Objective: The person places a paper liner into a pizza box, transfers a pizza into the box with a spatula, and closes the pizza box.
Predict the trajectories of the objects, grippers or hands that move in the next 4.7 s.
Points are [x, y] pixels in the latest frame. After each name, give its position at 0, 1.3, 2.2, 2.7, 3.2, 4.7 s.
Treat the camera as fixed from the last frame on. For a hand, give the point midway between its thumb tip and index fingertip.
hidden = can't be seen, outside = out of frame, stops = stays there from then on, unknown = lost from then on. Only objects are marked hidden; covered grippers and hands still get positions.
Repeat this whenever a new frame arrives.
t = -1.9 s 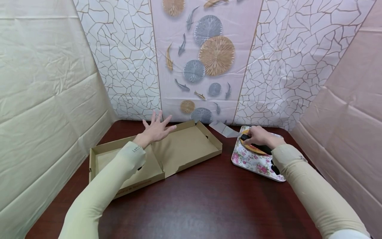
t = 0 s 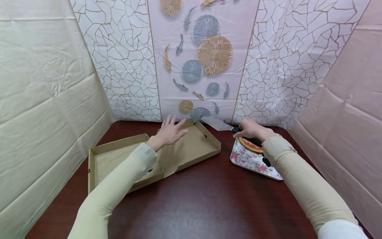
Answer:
metal spatula with black handle: [229, 128] [224, 123] [220, 124] [218, 123] [216, 124] [211, 125]
left hand: [190, 124] [198, 124] [205, 126] [209, 129] [211, 131] [211, 123]
right hand: [243, 134] [236, 129] [232, 130] [230, 130] [228, 130] [221, 130]

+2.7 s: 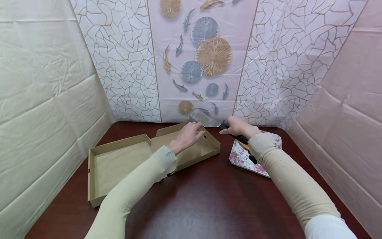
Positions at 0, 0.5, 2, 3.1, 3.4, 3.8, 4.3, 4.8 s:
metal spatula with black handle: [217, 123] [215, 124] [210, 125] [208, 124] [209, 124] [214, 124] [220, 124] [227, 125]
right hand: [229, 130] [227, 130] [220, 130] [214, 131] [217, 131] [222, 131] [229, 132] [236, 132]

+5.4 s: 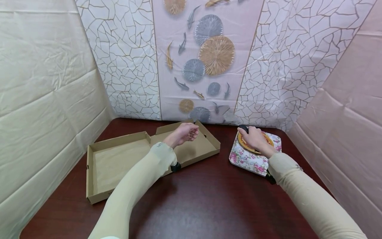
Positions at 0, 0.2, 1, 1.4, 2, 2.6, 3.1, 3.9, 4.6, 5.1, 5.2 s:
metal spatula with black handle: [238, 125] [241, 126] [254, 131] [254, 135] [256, 139] [257, 139] [257, 141] [259, 146] [263, 151] [264, 154] [265, 154]
left hand: [202, 129] [202, 129] [203, 128] [203, 128] [205, 129] [230, 154] [234, 162] stops
right hand: [245, 133] [249, 133] [262, 138] [265, 144] [267, 148] [269, 148] [269, 149] [270, 153] [277, 156] stops

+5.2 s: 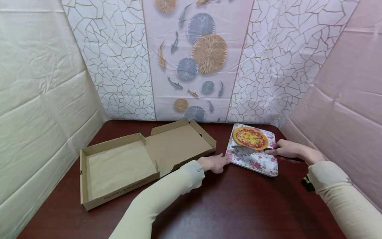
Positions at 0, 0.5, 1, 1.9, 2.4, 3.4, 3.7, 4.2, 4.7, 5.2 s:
metal spatula with black handle: [260, 151] [264, 152] [269, 153] [270, 153] [270, 153] [267, 151] [265, 151] [265, 150] stops
right hand: [274, 154] [279, 157] stops

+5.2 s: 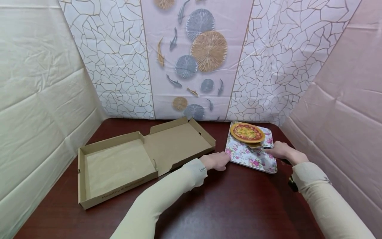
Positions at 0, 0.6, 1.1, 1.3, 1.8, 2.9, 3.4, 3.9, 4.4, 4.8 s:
right hand: [273, 150] [271, 151] [270, 149] [270, 148] [269, 147] [267, 149] [264, 151] [263, 151] [262, 153] [262, 154]

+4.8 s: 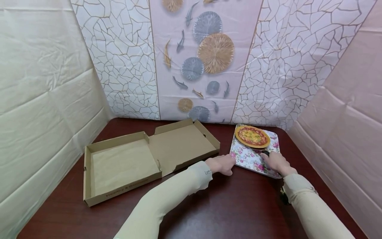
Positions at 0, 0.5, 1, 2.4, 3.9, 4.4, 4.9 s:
metal spatula with black handle: [262, 151] [265, 153] [264, 151] [259, 146] [251, 142] stops
small round pizza: [252, 137] [255, 138] [253, 135] [245, 130] [236, 126] stops
left hand: [233, 169] [233, 169] [233, 170] [232, 172] [205, 136] [175, 130] [144, 133]
right hand: [268, 158] [271, 161] [271, 158] [265, 153] [258, 150] stops

